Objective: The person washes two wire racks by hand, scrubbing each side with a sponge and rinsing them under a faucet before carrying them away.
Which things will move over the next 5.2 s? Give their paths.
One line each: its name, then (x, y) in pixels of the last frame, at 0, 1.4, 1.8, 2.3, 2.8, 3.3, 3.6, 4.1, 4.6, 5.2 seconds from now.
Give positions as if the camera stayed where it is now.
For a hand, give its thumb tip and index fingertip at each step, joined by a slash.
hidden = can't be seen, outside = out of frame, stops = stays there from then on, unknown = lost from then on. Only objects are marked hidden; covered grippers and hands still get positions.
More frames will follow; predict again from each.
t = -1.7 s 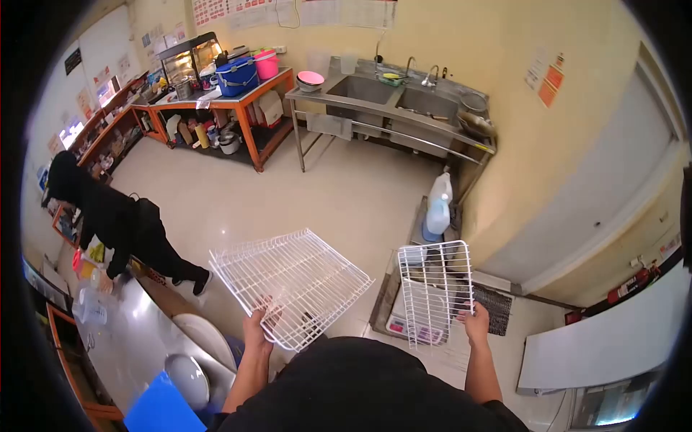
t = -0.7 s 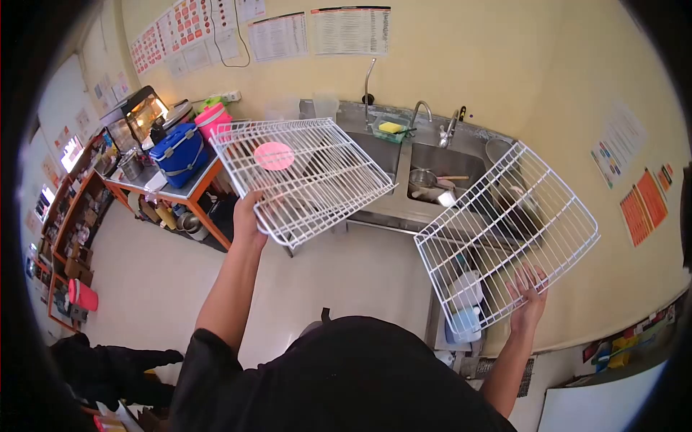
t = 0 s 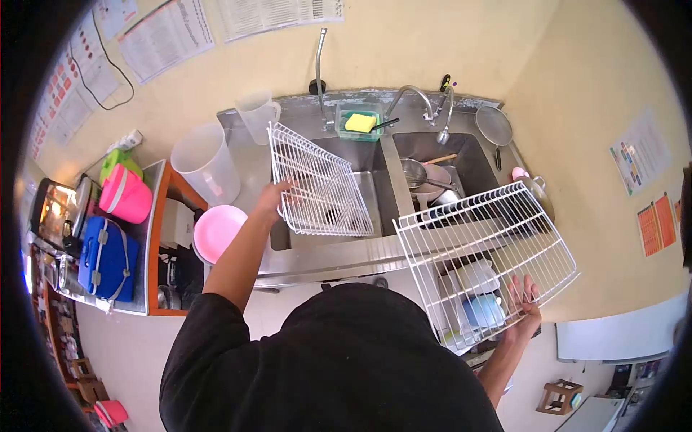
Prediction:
large white wire rack: (319, 189) (334, 215) stops
white wire rack with raised edge: (487, 262) (307, 187) (309, 189) (318, 194) (322, 196) (329, 194) (334, 189) (334, 202) (330, 202) (331, 197)
yellow and green sponge: (360, 123) (360, 123) (360, 123) (360, 123) (360, 123) (360, 123) (360, 123) (360, 123) (351, 120) (344, 114)
flexible faucet with spray head: (444, 133) (444, 133) (444, 133) (444, 133) (444, 133) (444, 133) (422, 118) stops
left hand: (290, 186)/(295, 185) (242, 182)/(263, 182) (266, 176)/(264, 168) (278, 185)/(278, 180) (282, 198)/(276, 196) (294, 191)/(286, 191) (296, 185)/(290, 185) (296, 207)/(293, 204) (295, 213)/(290, 212) (314, 218)/(305, 216)
right hand: (523, 304)/(529, 284) (351, 207)/(345, 194) (342, 219)/(335, 214) (435, 178)/(432, 173) (426, 130)/(428, 110) (446, 125)/(438, 122) (427, 120)/(422, 115) (385, 153)/(381, 151) (353, 127)/(353, 116) (342, 126)/(346, 112)

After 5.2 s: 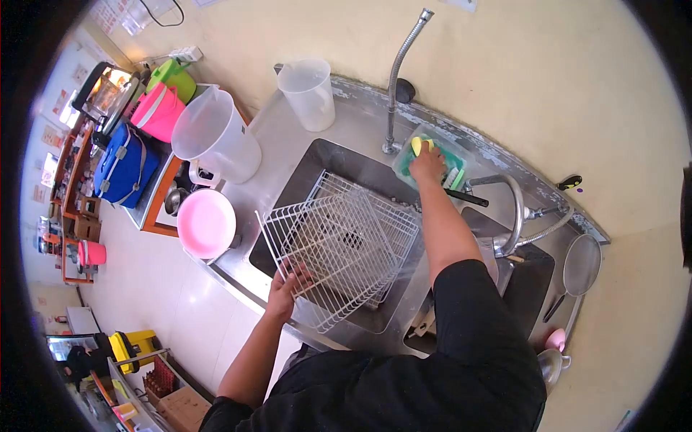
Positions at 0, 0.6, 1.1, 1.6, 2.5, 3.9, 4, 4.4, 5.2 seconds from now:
yellow and green sponge: (422, 146) (429, 147) (422, 155) (440, 160) (321, 252) (304, 242) (295, 249) (292, 234) (362, 216)
left hand: (292, 273)/(290, 259) (300, 275)/(302, 269) stops
right hand: (411, 161)/(428, 143) (429, 161)/(439, 148) (414, 168)/(430, 154) (447, 158)/(443, 152) (325, 261)/(319, 240) (309, 240)/(314, 240) (302, 246)/(306, 243) (300, 232)/(302, 229) (358, 211)/(364, 209)

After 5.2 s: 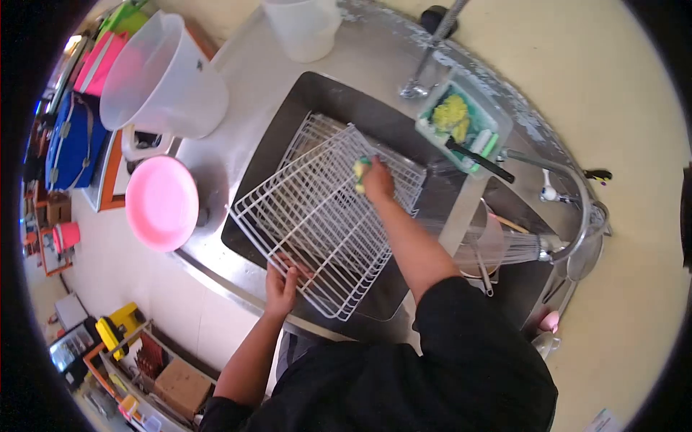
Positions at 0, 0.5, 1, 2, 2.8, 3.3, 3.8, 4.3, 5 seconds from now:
yellow and green sponge: (362, 174) (452, 97) (483, 98) (505, 105) (312, 229) (324, 221) (324, 241) (302, 264) (335, 266)
crumpled yellow scrubbing cloth: (451, 116) (456, 113) (461, 110) (478, 110) hidden hidden (323, 258) (289, 261) (318, 260)
right hand: (358, 168)/(365, 164) (442, 107)/(469, 94) (470, 106)/(481, 99) (489, 107)/(491, 101) (307, 241)/(312, 218) (332, 218)/(333, 201) (320, 254)/(318, 229) (308, 272)/(295, 251) (334, 278)/(325, 258)

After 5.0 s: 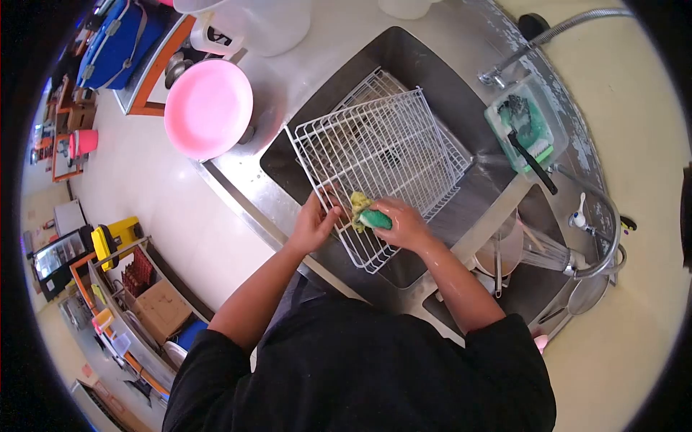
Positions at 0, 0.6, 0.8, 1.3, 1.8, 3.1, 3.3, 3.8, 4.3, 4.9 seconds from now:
white wire rack with raised edge: (373, 173) (381, 168) (386, 162) (393, 157) (387, 146) (391, 149) (392, 149) (390, 150) (391, 146) (333, 190)
yellow and green sponge: (375, 218) (372, 204) (369, 195) (394, 218) (397, 167) (373, 113) (330, 144) (403, 94) (359, 154) (466, 228)
crumpled yellow scrubbing cloth: (359, 207) (359, 189) hidden hidden hidden hidden hidden hidden hidden hidden
left hand: (337, 207)/(334, 185) (328, 175)/(347, 173) (340, 176)/(357, 178) (343, 174)/(358, 178) (331, 158)/(348, 161) (365, 180)/(366, 173) (361, 187)/(363, 180) (367, 184)/(368, 175) (364, 187)/(365, 177) (255, 174)/(280, 161)
right hand: (370, 230)/(368, 207) (367, 209)/(377, 182) (367, 205)/(382, 180) (390, 219)/(400, 210) (394, 159)/(400, 153) (373, 114)/(381, 110) (333, 145)/(343, 133) (405, 92)/(412, 93) (360, 151)/(368, 142) (466, 220)/(482, 198)

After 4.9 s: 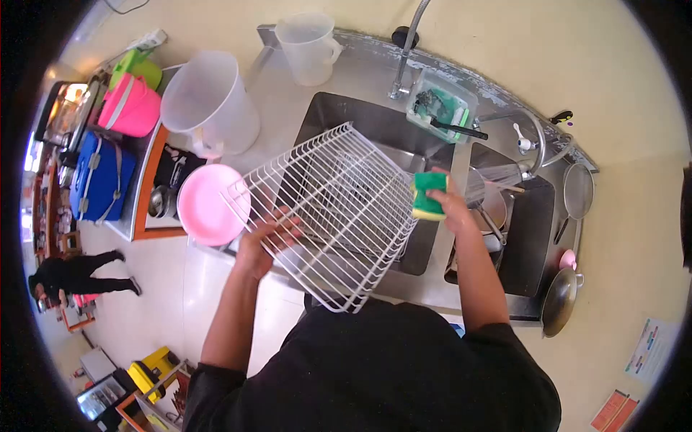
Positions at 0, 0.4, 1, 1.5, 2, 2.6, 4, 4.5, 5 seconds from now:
white wire rack with raised edge: (328, 213) (362, 245) (362, 233) (359, 235) (360, 237) (361, 236) (374, 232) (379, 232) (368, 234)
yellow and green sponge: (429, 195) (455, 228) (437, 247) (415, 245) (384, 206) (369, 186) (394, 268) (379, 220) (421, 172)
left hand: (273, 221)/(285, 211) (280, 245)/(293, 237) (300, 228)/(288, 236) (296, 228)/(287, 237) (294, 230)/(286, 239) (296, 228)/(288, 239) (306, 222)/(296, 233) stops
right hand: (425, 189)/(429, 171) (449, 225)/(446, 217) (432, 246)/(447, 234) (412, 247)/(416, 231) (388, 208)/(389, 197) (375, 189)/(370, 177) (399, 277)/(403, 263) (385, 230)/(388, 216) (413, 181)/(420, 168)

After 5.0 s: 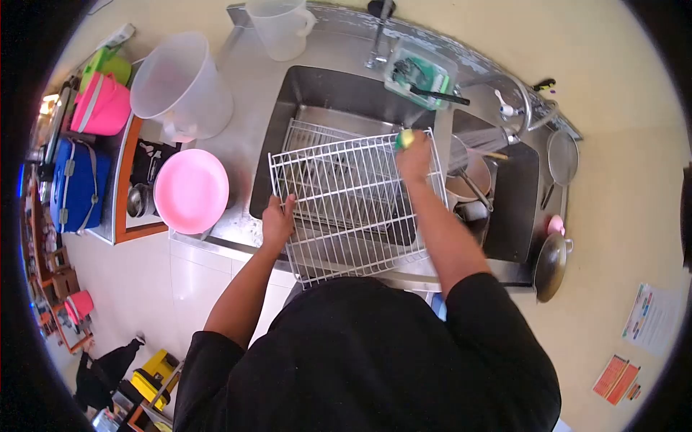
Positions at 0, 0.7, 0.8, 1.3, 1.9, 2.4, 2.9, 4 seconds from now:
white wire rack with raised edge: (355, 205) (351, 192) (353, 191) (367, 183) (365, 186) (366, 187) (363, 186) (352, 206)
yellow and green sponge: (404, 139) (431, 203) (434, 213) (319, 259) (355, 252) (336, 254) (431, 228) (406, 218)
left hand: (290, 196)/(283, 209) (271, 189)/(282, 194) (273, 187)/(283, 191) (288, 175)/(296, 182) (286, 176)/(297, 183) (284, 174)/(295, 182) (282, 173)/(291, 181) (306, 240)/(315, 224)
right hand: (397, 148)/(404, 135) (430, 216)/(428, 199) (436, 224)/(436, 207) (329, 271)/(318, 261) (360, 262)/(354, 251) (347, 267)/(342, 251) (426, 239)/(431, 225) (416, 222)/(409, 211)

